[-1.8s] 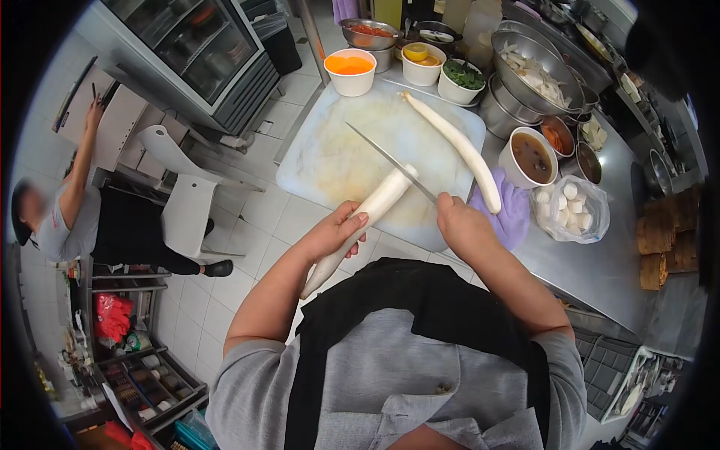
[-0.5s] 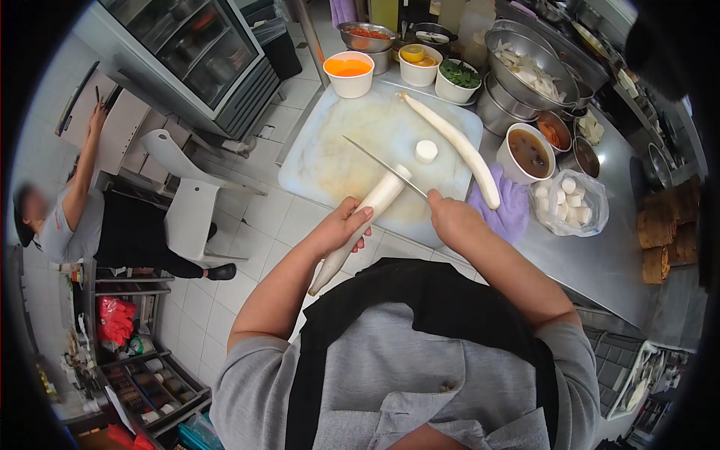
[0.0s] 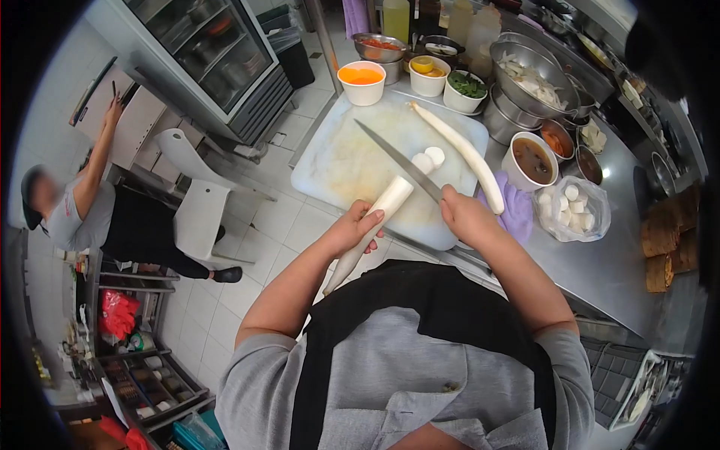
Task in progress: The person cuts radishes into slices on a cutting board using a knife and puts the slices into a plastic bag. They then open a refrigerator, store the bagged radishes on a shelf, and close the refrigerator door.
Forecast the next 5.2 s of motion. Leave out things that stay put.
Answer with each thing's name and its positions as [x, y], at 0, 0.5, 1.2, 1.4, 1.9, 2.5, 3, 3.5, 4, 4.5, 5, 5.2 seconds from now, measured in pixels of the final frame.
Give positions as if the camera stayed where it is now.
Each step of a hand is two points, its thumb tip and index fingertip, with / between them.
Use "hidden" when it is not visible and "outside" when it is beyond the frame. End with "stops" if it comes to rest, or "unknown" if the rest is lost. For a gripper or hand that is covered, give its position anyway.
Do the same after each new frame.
knife with orange handle: [412, 170] [399, 187] [423, 159] [422, 163] [417, 167] [406, 165] [401, 172] [459, 137] [484, 150] [498, 163] stops
thick peeled white radish: [367, 231] [366, 229] [373, 196] [375, 196] [373, 199] [366, 201] [362, 207] [375, 187] stops
handful of white radish slices: [428, 160] [428, 160] [428, 160] [428, 160] [428, 160] [428, 160] [428, 160] [428, 160] [450, 153] [404, 128] [416, 116] [420, 111]
left hand: [383, 209]/[376, 211] [384, 209]/[376, 212] [395, 182]/[380, 159] [396, 180]/[386, 154] [398, 181]/[393, 156] [395, 182]/[382, 164] [394, 181]/[383, 166] [404, 180]/[397, 138] [446, 172]/[437, 136] [409, 101]/[405, 108] [395, 88]/[403, 99] [395, 84]/[408, 96]
right hand: [444, 203]/[447, 198] [436, 213]/[436, 209] [446, 195]/[453, 192] [449, 200]/[453, 196] [448, 202]/[448, 197] [437, 198]/[441, 193] [432, 201]/[429, 195] [466, 187]/[476, 185] [498, 178]/[507, 175] [451, 148]/[446, 140] [396, 149]/[403, 133] [407, 151]/[417, 131]

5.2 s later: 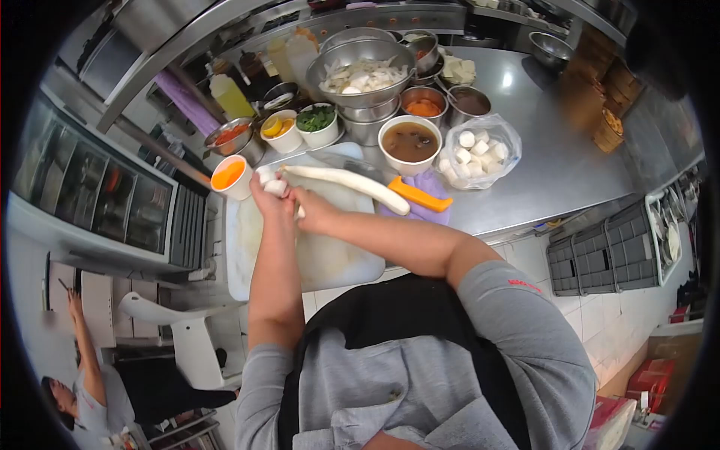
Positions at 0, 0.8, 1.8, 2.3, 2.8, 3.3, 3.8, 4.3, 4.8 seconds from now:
knife with orange handle: [378, 177] [378, 177] [378, 177] [378, 177] [378, 177] [378, 177] [363, 171] [314, 226] [320, 232]
thick peeled white radish: [287, 266] [287, 266] [287, 266] [287, 266] [287, 266] [287, 266] [290, 261] [295, 254] [298, 251]
left hand: [253, 168]/[269, 169] [256, 167]/[275, 166] [460, 139]/[467, 135] [460, 127]/[462, 129] [451, 126]/[465, 114] [285, 220]/[271, 210] [300, 267]/[282, 246] [302, 253]/[289, 227] [299, 250]/[289, 226]
right hand: [296, 216]/[294, 194] [327, 190]/[332, 182] [512, 143]/[516, 133] [517, 147]/[516, 144] [518, 132]/[514, 135] [424, 189]/[418, 176] [408, 195]/[393, 173] [378, 256]/[357, 226] [378, 256]/[348, 235]

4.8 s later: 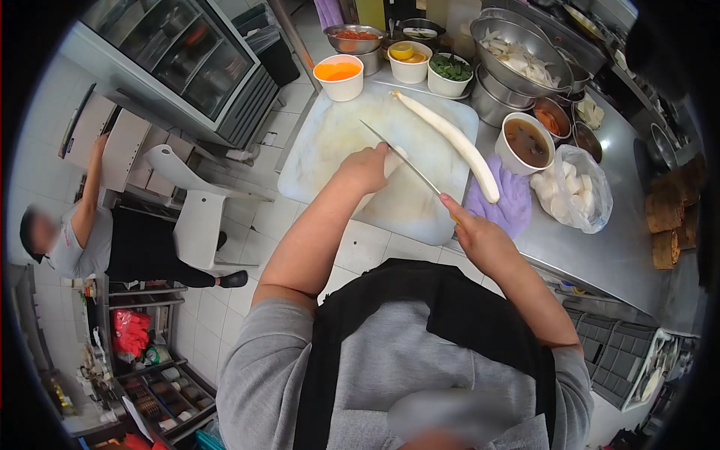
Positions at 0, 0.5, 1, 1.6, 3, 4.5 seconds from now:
knife with orange handle: [417, 172] [428, 167] [421, 173] [423, 171] [419, 172] [405, 183]
left hand: [380, 178]/[379, 150] [390, 172]/[383, 143] [390, 171]/[382, 145] [388, 174]/[376, 146] [382, 171]/[375, 146] [364, 185]/[358, 156]

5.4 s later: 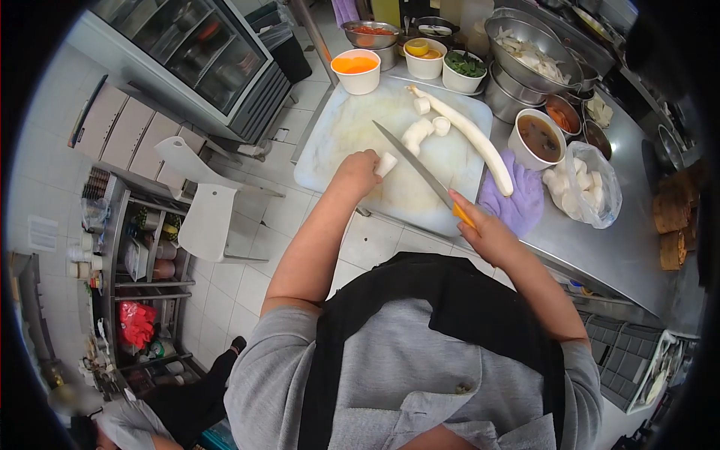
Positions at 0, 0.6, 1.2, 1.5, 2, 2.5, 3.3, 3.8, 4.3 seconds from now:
knife with orange handle: [429, 178] [411, 184] [420, 181] [406, 177] [430, 169] stops
thick peeled white radish: [382, 168] [380, 169] [377, 173] [337, 142] [481, 159] hidden hidden hidden hidden
left hand: [379, 178]/[375, 158] [378, 179]/[371, 166] [372, 179]/[364, 170] [347, 148]/[340, 141] [469, 167]/[472, 148] [410, 131]/[403, 105] [412, 142]/[408, 120] [422, 141]/[415, 126] [428, 128]/[421, 116]
right hand: [462, 227]/[455, 192] [458, 237]/[445, 201] [455, 225]/[444, 190] [442, 217]/[429, 189] [481, 167]/[486, 144] [563, 50]/[569, 31] [437, 142]/[422, 118] [433, 148]/[426, 127] [446, 152]/[435, 134]

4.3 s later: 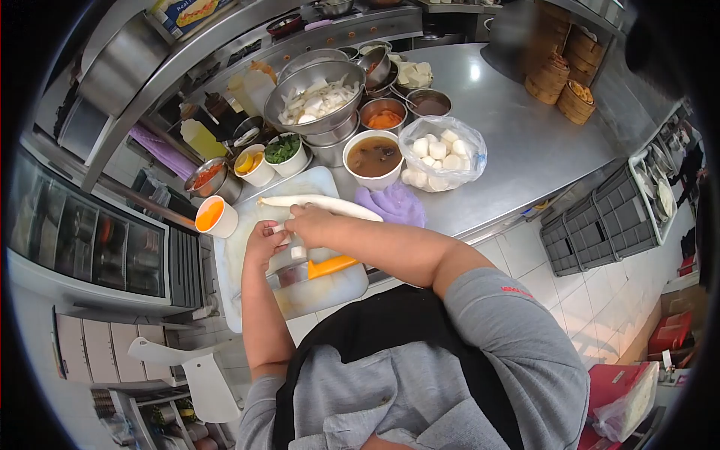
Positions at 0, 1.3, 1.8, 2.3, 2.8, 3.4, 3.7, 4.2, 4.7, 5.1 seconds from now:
knife with orange handle: [300, 272] [300, 272] [300, 272] [300, 272] [300, 272] [300, 272] [300, 272] [304, 272] [292, 247] [281, 255]
long curved peeled white radish: [323, 202] [323, 202] [323, 202] [323, 202] [323, 202] [323, 202] [323, 202] [317, 202] [246, 303] [280, 319]
clear plastic bag of radish slices: [442, 154] [440, 155] [431, 150] [427, 144] [435, 146] [451, 131] [444, 146] stops
handful of white radish slices: [282, 229] [442, 139] hidden hidden hidden hidden hidden hidden hidden hidden
single white radish slice: [298, 253] hidden hidden [300, 250] [401, 138] hidden hidden hidden hidden hidden
left hand: [286, 228]/[276, 221] [442, 132]/[431, 128] [419, 118]/[405, 108] [304, 253]/[291, 241] [407, 145]/[397, 131] [417, 105]/[424, 93] [408, 132]/[407, 116] [314, 207]/[326, 191] [250, 294]/[235, 285] [282, 301]/[281, 285]
right hand: [309, 237]/[293, 230] [448, 136]/[445, 123] [447, 129]/[436, 111] [419, 165]/[412, 160] [472, 126]/[483, 112] [492, 106]/[487, 107] [479, 124]/[481, 124] [355, 267]/[338, 259] [340, 261]/[324, 240] [344, 264]/[318, 245]

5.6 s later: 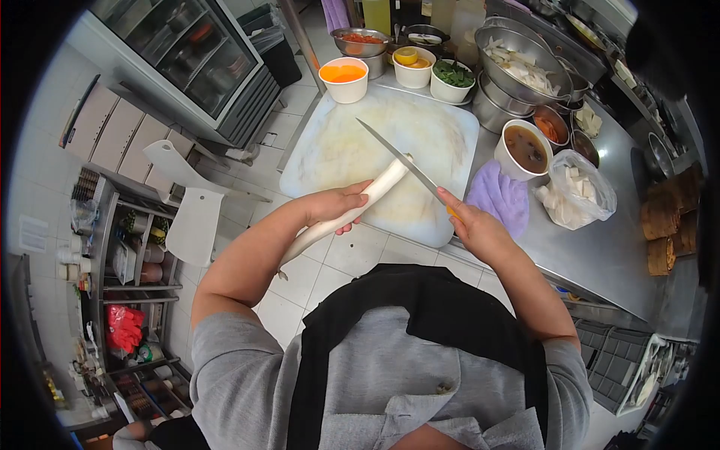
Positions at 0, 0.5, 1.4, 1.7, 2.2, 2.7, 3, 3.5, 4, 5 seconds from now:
knife with orange handle: [419, 174] [422, 182] [498, 170] [500, 171] [492, 158] [450, 175] [447, 166] [438, 156] [442, 171] [438, 168]
long curved peeled white radish: [349, 210] [351, 216] [353, 157] [353, 157] [355, 158] [382, 172] [384, 172] [382, 174] [376, 181] [375, 181]
small radish end piece: hidden [413, 160] [443, 145] hidden hidden hidden hidden hidden hidden hidden
left hand: [369, 194]/[373, 180] [372, 199]/[376, 181] [440, 152]/[443, 142] [538, 53]/[524, 36] [368, 163]/[365, 130] [399, 163]/[402, 133] [396, 159]/[402, 134] [398, 161]/[403, 135] [397, 162]/[394, 140] [398, 162]/[395, 139]
right hand: [454, 219]/[442, 186] [451, 215]/[432, 182] [490, 210]/[486, 184] [488, 211]/[487, 184] [489, 200]/[495, 175] [460, 214]/[462, 183] [459, 221]/[454, 185] [451, 206]/[443, 173] [456, 224]/[449, 187] [455, 220]/[448, 183]

